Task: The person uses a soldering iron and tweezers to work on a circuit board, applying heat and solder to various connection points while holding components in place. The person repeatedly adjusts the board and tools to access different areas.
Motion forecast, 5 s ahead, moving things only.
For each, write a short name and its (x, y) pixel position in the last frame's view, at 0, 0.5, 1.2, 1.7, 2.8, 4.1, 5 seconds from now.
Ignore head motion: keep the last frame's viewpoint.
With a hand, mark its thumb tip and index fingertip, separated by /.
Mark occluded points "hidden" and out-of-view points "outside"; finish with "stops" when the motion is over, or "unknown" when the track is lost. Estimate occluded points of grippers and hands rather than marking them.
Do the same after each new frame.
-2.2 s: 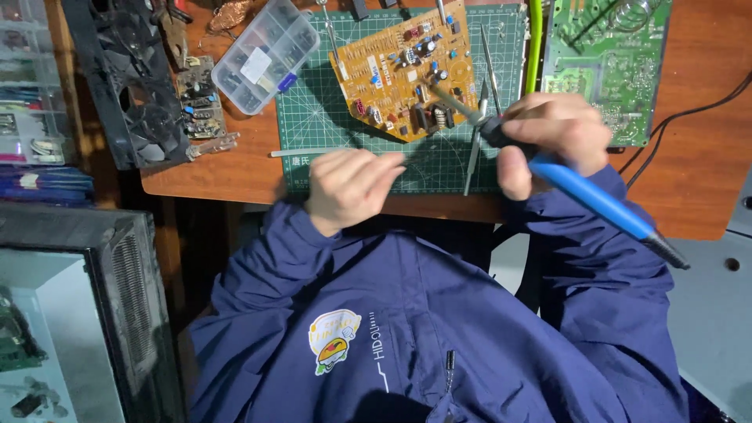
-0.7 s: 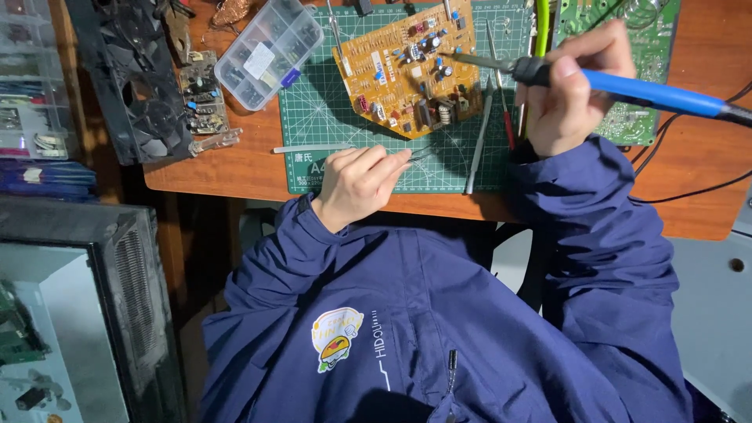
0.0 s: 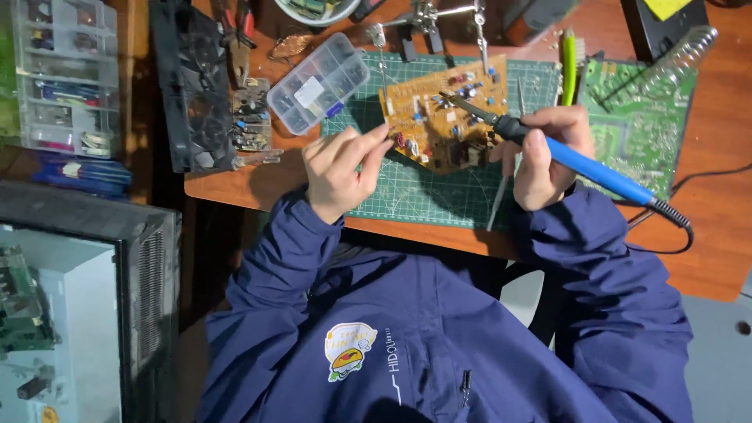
blue soldering iron: (555, 150) (538, 162) (523, 173) (522, 174) (518, 175) stops
black curved tweezers: (394, 132) (392, 106) stops
left hand: (387, 137)/(388, 127) (383, 116)/(386, 108) (387, 115)/(392, 107) (388, 115)/(393, 107) (387, 117)/(392, 109) (387, 115)/(393, 105) (384, 117)/(387, 108)
right hand: (539, 136)/(526, 121) (517, 148)/(506, 133) (498, 154)/(492, 142) (495, 154)/(489, 143) stops

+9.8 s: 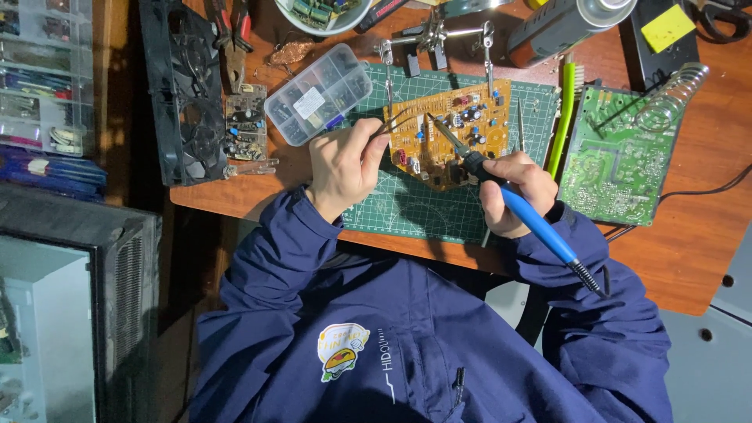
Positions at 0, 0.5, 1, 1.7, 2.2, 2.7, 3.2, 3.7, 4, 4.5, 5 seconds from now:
blue soldering iron: (512, 201) (511, 200) (513, 201) (516, 204) (516, 205) (511, 212) (516, 213) (523, 212) (524, 212) (543, 245) (565, 252)
black curved tweezers: (390, 123) (388, 127) (388, 127) (378, 132) (362, 122) (347, 118) (351, 112) (342, 114) (338, 122) (352, 155) (420, 205)
orange circuit board: (447, 134) (447, 134) (447, 134) (447, 134) (445, 133) (438, 134) (437, 136) (432, 136) (427, 143) stops
left hand: (387, 138)/(382, 134) (386, 141)/(381, 135) (384, 141)/(381, 135) (398, 138)/(367, 148) (385, 134)/(362, 152) (375, 134)/(351, 148) (378, 136)/(348, 146) (372, 133)/(346, 143) (373, 140)/(345, 150) (365, 167)/(351, 179) (416, 213)/(416, 204)
right hand: (489, 180)/(488, 165) (488, 178)/(487, 163) (487, 179)/(487, 165) (493, 184)/(494, 170) (496, 186)/(495, 173) (486, 190)/(487, 178) (491, 193)/(490, 179) (498, 194)/(496, 178) (498, 193)/(496, 178) (525, 226)/(522, 212) (554, 218)/(547, 214)

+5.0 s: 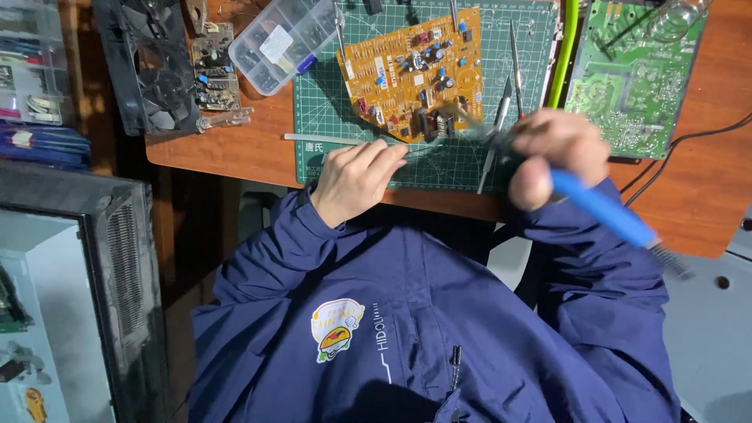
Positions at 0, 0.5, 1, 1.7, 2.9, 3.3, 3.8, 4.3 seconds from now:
blue soldering iron: (564, 182) (625, 120) (581, 115) (583, 116) (562, 114) (528, 104) (498, 124) (492, 130)
black curved tweezers: (408, 149) (412, 153) (410, 156) (409, 159) (384, 125) (343, 60) (348, 54) (350, 51)
left hand: (404, 159)/(403, 147) (403, 158)/(404, 150) (396, 154)/(401, 153) (399, 157)/(399, 157) (372, 131)/(375, 124) (328, 64)/(338, 59) (335, 60)/(343, 55) (333, 57)/(343, 51)
right hand: (551, 144)/(544, 143) (601, 92)/(588, 78) (554, 96)/(547, 85) (562, 98)/(550, 84) (542, 102)/(528, 87) (515, 90)/(492, 63) (478, 103)/(477, 89) (469, 110)/(469, 96)

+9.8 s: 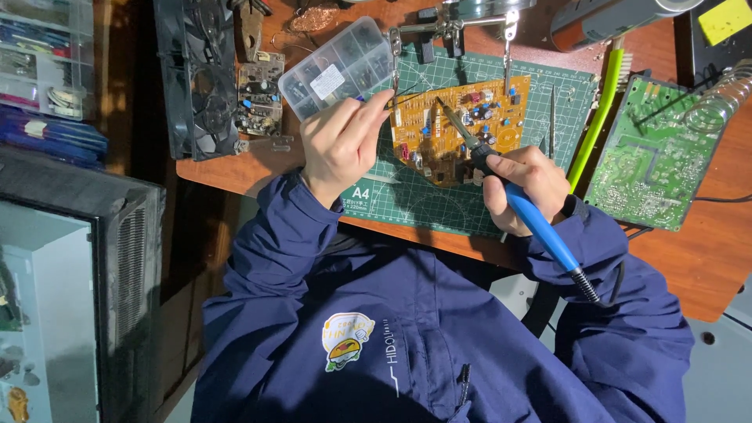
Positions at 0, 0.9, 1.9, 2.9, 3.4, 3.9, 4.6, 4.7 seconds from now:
blue soldering iron: (516, 196) (518, 198) (518, 194) (598, 272) (645, 175) (638, 179) (632, 179) (632, 177)
black curved tweezers: (398, 98) (398, 96) (399, 101) (433, 177) (446, 205) stops
left hand: (381, 109)/(391, 93) (380, 111)/(390, 95) (382, 118)/(390, 99) (435, 208)/(429, 206) (444, 211)/(443, 202) stops
right hand: (497, 177)/(494, 162) (497, 178)/(496, 162) (496, 172)/(493, 158) (571, 257)/(575, 235) (630, 159)/(604, 146) (618, 163)/(595, 152) (612, 159)/(588, 149) (611, 157)/(590, 147)

